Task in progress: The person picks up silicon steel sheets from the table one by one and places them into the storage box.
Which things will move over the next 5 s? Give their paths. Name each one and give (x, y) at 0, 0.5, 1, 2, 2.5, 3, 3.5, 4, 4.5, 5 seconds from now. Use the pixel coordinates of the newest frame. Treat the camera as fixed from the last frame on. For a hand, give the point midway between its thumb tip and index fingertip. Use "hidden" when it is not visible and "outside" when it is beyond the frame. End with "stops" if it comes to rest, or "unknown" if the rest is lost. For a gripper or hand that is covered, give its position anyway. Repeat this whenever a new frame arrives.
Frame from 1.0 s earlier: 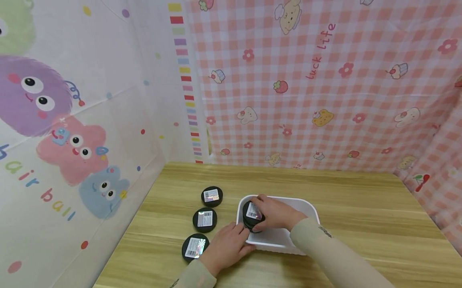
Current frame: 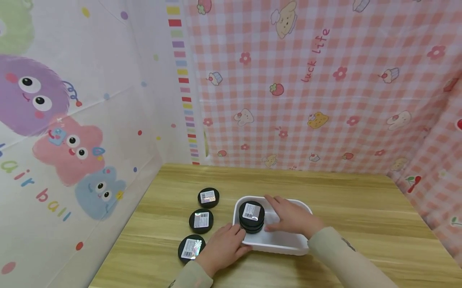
right hand: (263, 208) (270, 209) (280, 221) (291, 240) (293, 248) stops

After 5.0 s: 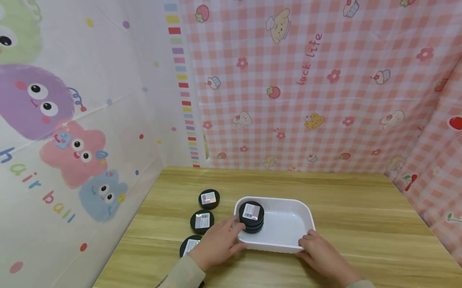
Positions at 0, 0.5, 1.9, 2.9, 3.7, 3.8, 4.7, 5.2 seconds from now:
black round disc with barcode label: (190, 246) (190, 246) (190, 246) (195, 249) (196, 249) (196, 249) (199, 247) (208, 241)
left hand: (244, 231) (236, 226) (212, 236) (203, 242) (200, 247) (200, 247) (203, 244) (209, 237)

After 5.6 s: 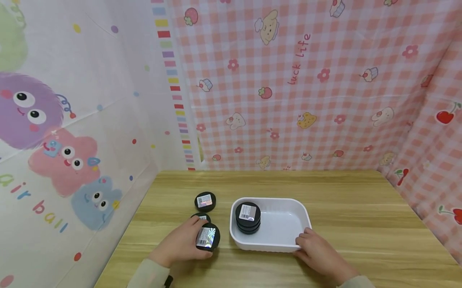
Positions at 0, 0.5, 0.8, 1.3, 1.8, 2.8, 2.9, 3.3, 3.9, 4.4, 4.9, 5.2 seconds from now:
black round disc with barcode label: (207, 237) (213, 231) (219, 227) (225, 221) (232, 217) (244, 212) (245, 211) (249, 212) (256, 210) (263, 208) (267, 209) (268, 209)
left hand: (210, 232) (215, 227) (222, 224) (228, 219) (235, 215) (245, 209) (246, 209) (250, 209) (256, 208) (261, 206) (267, 208) (267, 208)

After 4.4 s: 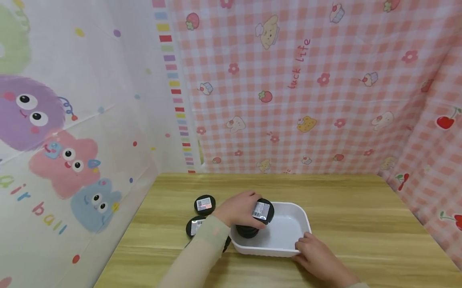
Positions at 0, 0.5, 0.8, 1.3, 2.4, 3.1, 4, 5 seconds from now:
black round disc with barcode label: (262, 211) (267, 212) (268, 212) (271, 212) (279, 218) (284, 220) (287, 222) (290, 227)
left hand: (261, 210) (266, 211) (267, 211) (270, 211) (277, 216) (281, 220) (284, 222) (288, 227)

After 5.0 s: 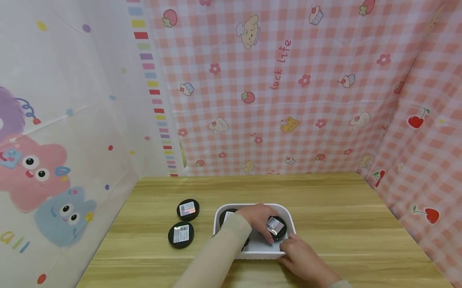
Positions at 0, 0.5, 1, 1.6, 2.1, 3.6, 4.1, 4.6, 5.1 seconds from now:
left hand: (272, 228) (272, 229) (271, 229) (271, 229) (271, 228) (274, 219) (270, 217) stops

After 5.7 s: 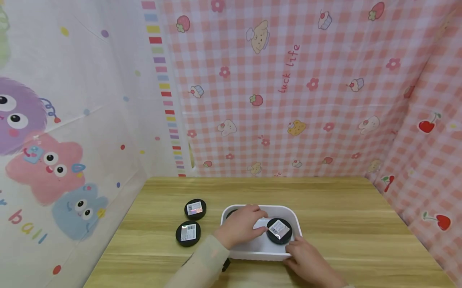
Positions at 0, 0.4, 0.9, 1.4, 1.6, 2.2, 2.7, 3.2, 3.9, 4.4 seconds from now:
left hand: (264, 219) (258, 220) (252, 221) (247, 222) (245, 222) (240, 222) (235, 223) (229, 224) (221, 223) (214, 226)

